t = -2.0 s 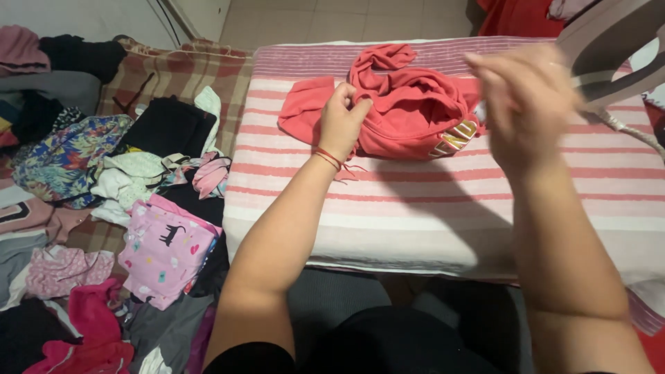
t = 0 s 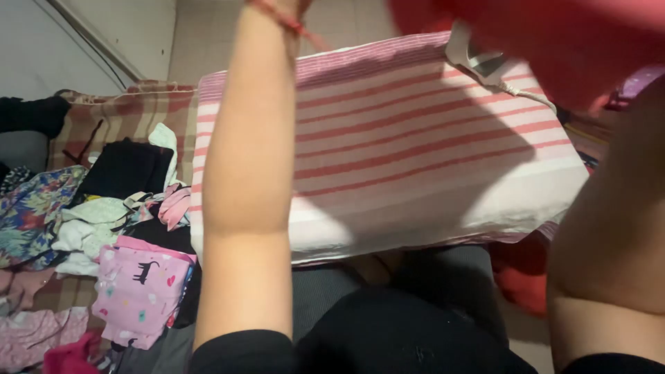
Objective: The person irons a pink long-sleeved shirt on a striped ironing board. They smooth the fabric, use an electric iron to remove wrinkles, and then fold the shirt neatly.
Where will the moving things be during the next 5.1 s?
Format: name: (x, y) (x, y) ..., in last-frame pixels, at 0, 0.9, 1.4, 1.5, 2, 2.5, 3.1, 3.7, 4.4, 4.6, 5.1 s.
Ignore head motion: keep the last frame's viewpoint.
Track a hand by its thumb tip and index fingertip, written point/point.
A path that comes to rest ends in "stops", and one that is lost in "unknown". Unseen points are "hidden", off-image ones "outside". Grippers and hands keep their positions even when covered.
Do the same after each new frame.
coral pink long-sleeved shirt: hidden (361, 122) (364, 132) (361, 135) (377, 153) (375, 159) (371, 152) (371, 150) (371, 149) (365, 138) (376, 149)

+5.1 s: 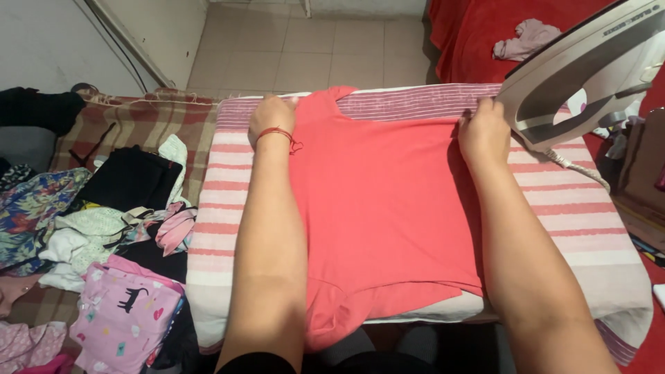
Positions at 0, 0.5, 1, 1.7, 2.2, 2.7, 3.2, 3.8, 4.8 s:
coral pink long-sleeved shirt: (393, 203) (393, 203) (397, 197) (391, 199) (386, 201) (377, 201) (373, 203) (372, 200) (384, 217)
left hand: (294, 101)/(277, 109) (297, 94)/(293, 90) (363, 110)/(353, 114) (298, 102)/(274, 94) (275, 103)/(273, 107) (289, 110)/(270, 115) (269, 122)/(258, 129) (278, 115)/(264, 110) (334, 257)/(330, 216)
right hand: (465, 119)/(482, 103) (493, 119)/(493, 118) (508, 104)/(517, 83) (465, 114)/(482, 93) (395, 147)/(396, 123) (390, 147)/(396, 119) (433, 126)/(440, 121) (419, 140)/(435, 129) (395, 348)/(382, 307)

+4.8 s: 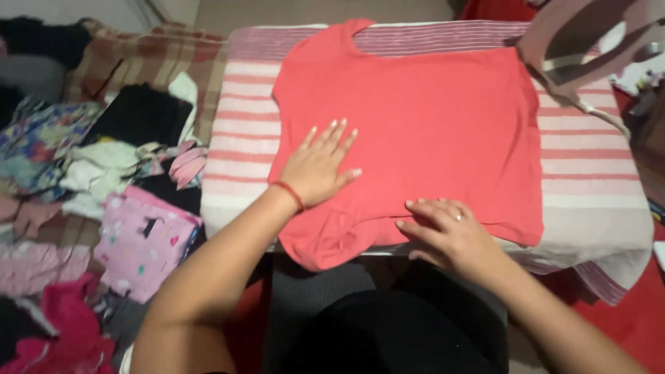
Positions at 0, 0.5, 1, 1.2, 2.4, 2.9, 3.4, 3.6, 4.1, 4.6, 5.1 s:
coral pink long-sleeved shirt: (410, 135) (418, 135) (406, 127) (405, 134) (404, 138) (411, 145) (435, 156) (435, 158) (426, 158) (434, 155) (428, 156)
left hand: (360, 171)/(356, 133) (285, 177)/(267, 192) (262, 160)/(257, 165) (257, 167)/(245, 168) (274, 52)/(272, 48) (399, 48)/(406, 53) (531, 46)/(500, 63) (524, 48)/(500, 61) (491, 56)/(491, 60) (507, 13)/(508, 21) (493, 35)/(506, 34)
right hand: (415, 255)/(405, 218) (375, 301)/(367, 287) (471, 213)/(482, 203) (501, 211)/(503, 206) (508, 121)/(536, 138) (512, 192)/(546, 212) (530, 232)/(537, 236) (535, 233)/(542, 238) (538, 242)/(540, 243) (556, 243)/(550, 243) (545, 241)/(558, 247)

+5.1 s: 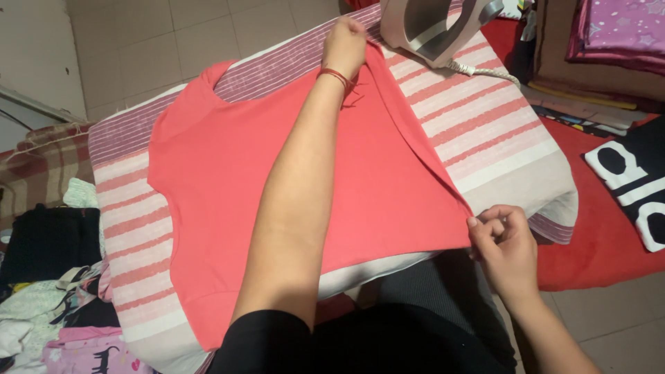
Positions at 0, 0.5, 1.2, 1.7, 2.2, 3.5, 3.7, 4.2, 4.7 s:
coral pink long-sleeved shirt: (343, 175) (327, 174) (327, 174) (327, 174) (326, 169) (234, 213) (267, 207) stops
white and grey electric iron: (431, 23) (431, 23) (431, 23) (431, 23) (431, 23) (203, 149) (256, 169) (306, 108) (344, 152)
left hand: (353, 39)/(365, 33) (345, 1)/(358, 19) (237, 100)/(241, 96) (271, 143)/(243, 113) (183, 140)/(167, 151) (106, 129)/(123, 138) (154, 130)/(168, 134) (250, 153)/(228, 123) (249, 153)/(226, 123)
right hand: (473, 221)/(486, 221) (435, 197)/(429, 191) (323, 120)/(314, 83) (347, 129)/(352, 87) (471, 45)/(482, 28) (215, 125)/(235, 114) (270, 145)/(291, 128) (325, 86)/(335, 70) (369, 136)/(386, 123)

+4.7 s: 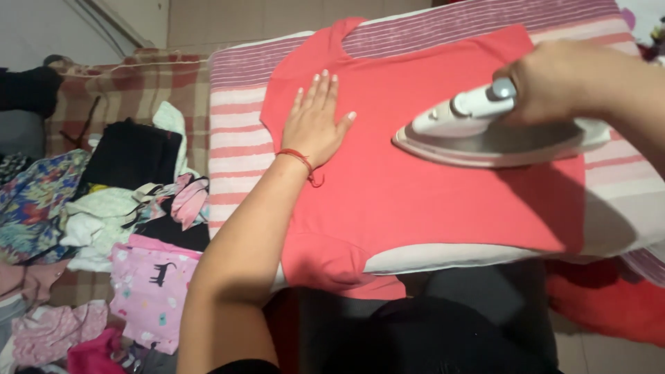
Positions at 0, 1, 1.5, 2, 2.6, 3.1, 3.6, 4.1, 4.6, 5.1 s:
coral pink long-sleeved shirt: (416, 166) (416, 166) (416, 166) (416, 166) (416, 166) (416, 166) (416, 166) (395, 158) (396, 144) (397, 132)
white and grey electric iron: (494, 127) (501, 139) (500, 140) (500, 141) (519, 174) (524, 56) (510, 208) (445, 173) (434, 169) (421, 173)
left hand: (353, 113)/(334, 77) (353, 113)/(334, 78) (353, 113)/(334, 78) (352, 113)/(333, 78) (351, 114)/(332, 79) (353, 116)/(334, 80) (335, 148)/(314, 112) (277, 197)/(257, 217) (280, 179)/(273, 180) (273, 196)/(257, 200)
right hand: (499, 118)/(519, 108) (474, 134)/(466, 108) (468, 130)/(476, 106) (468, 137)/(485, 93) (525, 186)/(554, 140) (499, 67)/(526, 36) (524, 227)/(524, 178) (455, 185)/(476, 142) (434, 181)/(464, 137) (416, 184)/(445, 141)

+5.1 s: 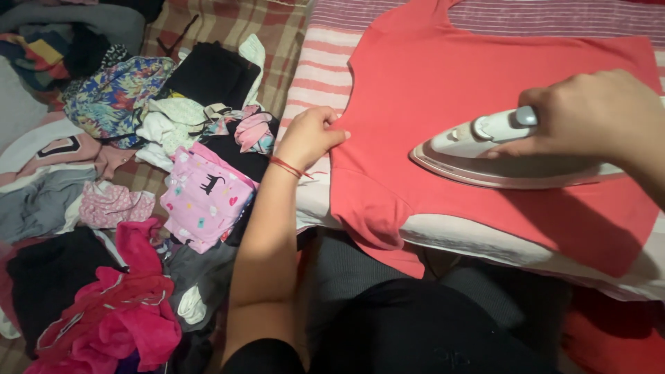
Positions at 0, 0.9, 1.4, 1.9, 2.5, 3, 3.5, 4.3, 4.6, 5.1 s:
coral pink long-sleeved shirt: (488, 104) (483, 141) (483, 141) (483, 141) (483, 141) (483, 141) (483, 141) (481, 142) (491, 146) (499, 148)
white and grey electric iron: (504, 148) (415, 146) (505, 143) (456, 68) (582, 237) (633, 74) (639, 112) outside outside outside
left hand: (344, 135)/(329, 133) (302, 105)/(294, 79) (394, 166)/(376, 127) (404, 173)/(378, 127) (400, 175)/(378, 130) (466, 99)/(456, 54) (467, 96)/(457, 51) (477, 37)/(469, 29) (470, 27)/(469, 21) (439, 21)/(449, 15)
right hand: (495, 157)/(541, 124) (381, 150)/(440, 123) (479, 133)/(546, 118) (425, 57)/(466, 29) (581, 253)/(640, 226) (606, 57)/(649, 40) (611, 114)/outside outside outside outside

